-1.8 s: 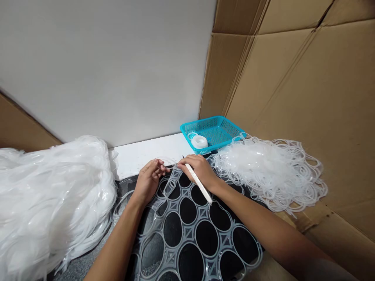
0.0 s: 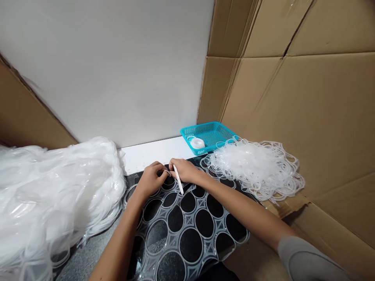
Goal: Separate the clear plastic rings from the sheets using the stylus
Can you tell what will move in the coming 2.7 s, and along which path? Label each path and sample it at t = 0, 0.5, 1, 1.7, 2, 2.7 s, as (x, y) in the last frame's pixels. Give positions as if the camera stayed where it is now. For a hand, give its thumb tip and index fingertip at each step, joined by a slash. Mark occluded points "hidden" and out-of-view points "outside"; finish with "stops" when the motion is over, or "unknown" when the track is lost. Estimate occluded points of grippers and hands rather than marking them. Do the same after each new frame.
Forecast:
white stylus: (178, 179) (183, 173) (188, 168) (201, 126) (190, 135) (190, 138)
clear plastic sheet of rings: (187, 221) (188, 221) (191, 220) (185, 211) (176, 209) (176, 209)
small clear plastic ring: (167, 174) (167, 171) (173, 174) (197, 126) (190, 135) (187, 137)
left hand: (167, 173)/(169, 175) (172, 175)/(169, 172) (169, 177)/(175, 174) (161, 170)/(164, 173) stops
right hand: (171, 173)/(170, 171) (167, 166)/(172, 165) (167, 170)/(174, 168) (196, 124)/(195, 124) (191, 134)/(189, 133) (188, 138)/(188, 135)

